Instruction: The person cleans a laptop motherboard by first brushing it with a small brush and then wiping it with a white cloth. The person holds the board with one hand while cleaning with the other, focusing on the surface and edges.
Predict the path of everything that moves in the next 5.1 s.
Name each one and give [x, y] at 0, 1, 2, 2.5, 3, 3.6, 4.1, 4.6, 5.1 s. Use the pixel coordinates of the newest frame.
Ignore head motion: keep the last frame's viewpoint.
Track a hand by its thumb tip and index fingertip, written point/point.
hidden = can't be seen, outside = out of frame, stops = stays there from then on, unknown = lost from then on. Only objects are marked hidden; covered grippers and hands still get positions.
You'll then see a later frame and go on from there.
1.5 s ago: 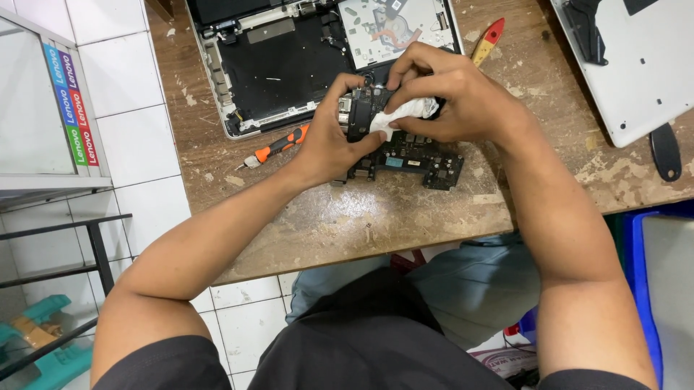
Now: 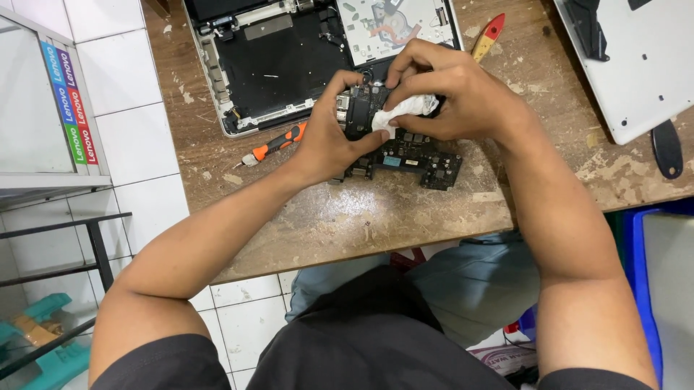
white cloth: [403, 109] [412, 83] [434, 45] [434, 52] [434, 53] [436, 53] [448, 73] [405, 117] [399, 106]
left hand: [389, 131]/[369, 85] [380, 116]/[370, 91] [391, 132]/[376, 91] [387, 129]/[375, 91] [397, 127]/[375, 87] [396, 141]/[375, 85] [385, 125]/[376, 93] [384, 132]/[372, 89] [393, 126]/[369, 85]
right hand: [390, 118]/[387, 108] [397, 85]/[400, 79] [425, 40]/[418, 26] [423, 50]/[417, 38] [422, 52]/[416, 39] [423, 49]/[418, 39] [411, 85]/[416, 79] [388, 134]/[384, 123] [387, 120]/[375, 113]

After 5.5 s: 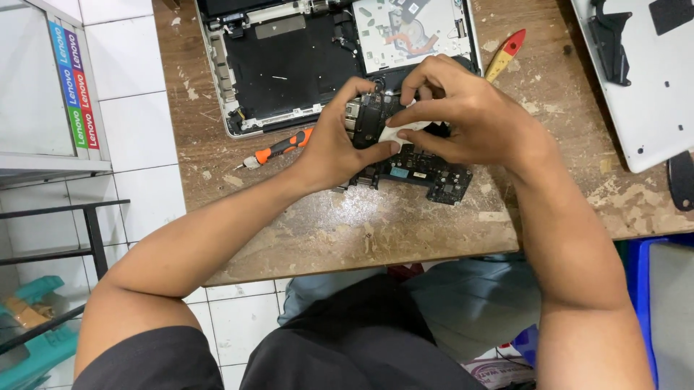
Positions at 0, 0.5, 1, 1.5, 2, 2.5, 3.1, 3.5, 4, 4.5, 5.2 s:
white cloth: [404, 129] [408, 124] [455, 108] [449, 108] [449, 108] [446, 108] [484, 56] [475, 81] [449, 110] [448, 112] [488, 73]
left hand: [401, 145]/[379, 95] [399, 140]/[380, 95] [406, 155]/[381, 96] [405, 151]/[378, 97] [381, 105]/[379, 104] [354, 90]/[372, 104] [400, 155]/[378, 94] [403, 158]/[381, 93] [392, 124]/[381, 100] [390, 121]/[381, 101] [388, 116]/[379, 98]
right hand: [401, 129]/[392, 125] [402, 124]/[400, 116] [429, 117]/[448, 109] [429, 126]/[416, 95] [429, 128]/[417, 96] [427, 129]/[418, 99] [449, 47]/[458, 46] [436, 88]/[443, 78] [429, 131]/[422, 105] [431, 136]/[424, 107] [473, 79]/[464, 64]

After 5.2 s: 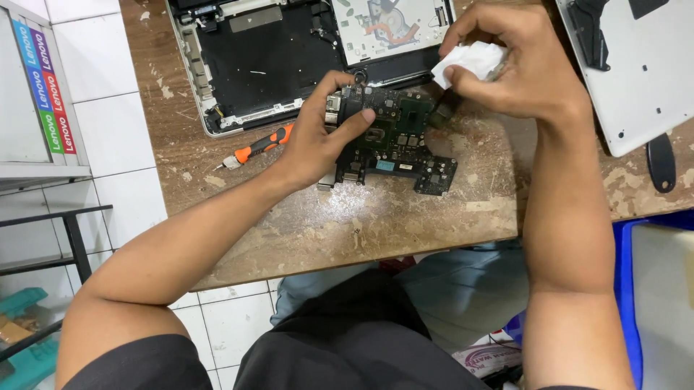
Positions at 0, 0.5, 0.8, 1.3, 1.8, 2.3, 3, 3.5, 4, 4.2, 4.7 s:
white cloth: [470, 62] [434, 96] [433, 99] [429, 100] [427, 101] [429, 101] [448, 65] [438, 93] [434, 99] [433, 99] [438, 93]
right hand: [455, 69]/[445, 53] [412, 112]/[408, 95] [415, 116]/[401, 86] [413, 119]/[399, 90] [412, 119]/[398, 90] [413, 119]/[399, 92] [423, 68]/[428, 48] [418, 119]/[414, 90] [416, 127]/[409, 95] [414, 126]/[407, 94] [414, 115]/[408, 94]

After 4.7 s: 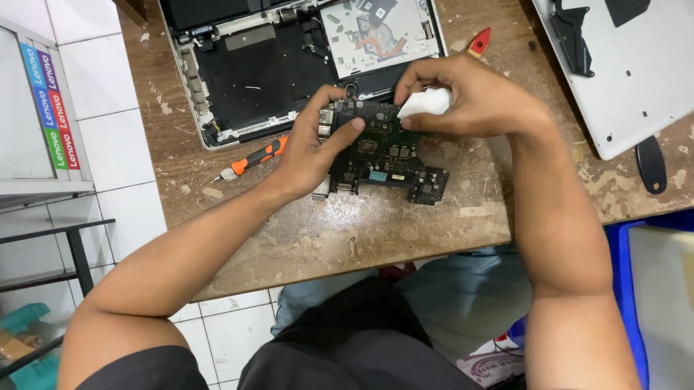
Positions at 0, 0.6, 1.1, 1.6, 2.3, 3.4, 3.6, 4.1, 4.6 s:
white cloth: [426, 103] [442, 76] [432, 93] [431, 96] [429, 95] [430, 101] [430, 100] [429, 101] [433, 88]
left hand: [360, 118]/[355, 105] [371, 135]/[348, 99] [358, 136]/[348, 102] [373, 136]/[350, 101] [359, 134]/[346, 105] stops
right hand: [404, 125]/[397, 105] [419, 75]/[403, 73] [401, 121]/[400, 95] [403, 120]/[398, 98] [400, 120]/[397, 98] [403, 133]/[398, 104] [407, 134]/[396, 103] [406, 130]/[398, 106] [403, 88]/[396, 95]

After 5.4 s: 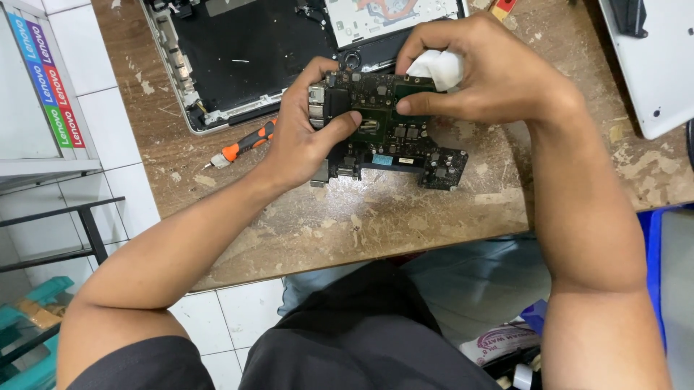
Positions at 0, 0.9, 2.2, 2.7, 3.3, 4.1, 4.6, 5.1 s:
right hand: [401, 110]/[397, 76] [400, 86]/[399, 77] [413, 112]/[395, 79] [402, 113]/[392, 81] [409, 116]/[393, 77] [400, 116]/[394, 81] [417, 102]/[399, 75] [395, 108]/[391, 78]

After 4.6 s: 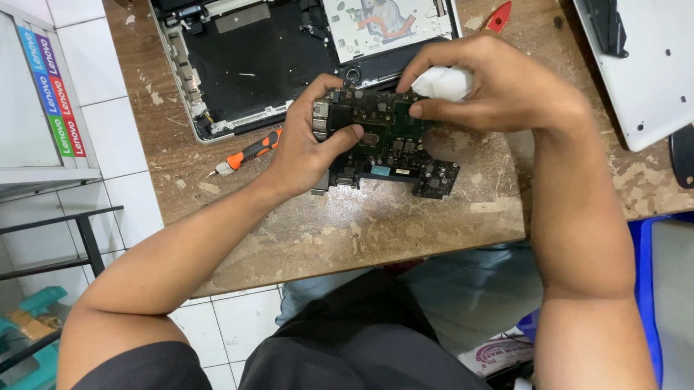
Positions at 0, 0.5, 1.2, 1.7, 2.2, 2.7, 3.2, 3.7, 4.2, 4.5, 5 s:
white cloth: [442, 83] [429, 87] [443, 87] [439, 87] [446, 57] [443, 83] [425, 107] [432, 92] [424, 114] [423, 105] [428, 90]
left hand: [363, 126]/[353, 106] [363, 126]/[353, 106] [362, 126]/[352, 106] [361, 125]/[352, 103] [362, 125]/[351, 101] [359, 123]/[347, 85] [364, 123]/[349, 90] stops
right hand: [413, 115]/[397, 90] [393, 120]/[389, 93] [420, 120]/[396, 90] [416, 125]/[394, 93] [415, 75]/[415, 45] [441, 89]/[426, 87] [423, 117]/[413, 115] [428, 99]/[417, 98] [424, 126]/[408, 126] [418, 115]/[407, 114] [421, 94]/[406, 96]

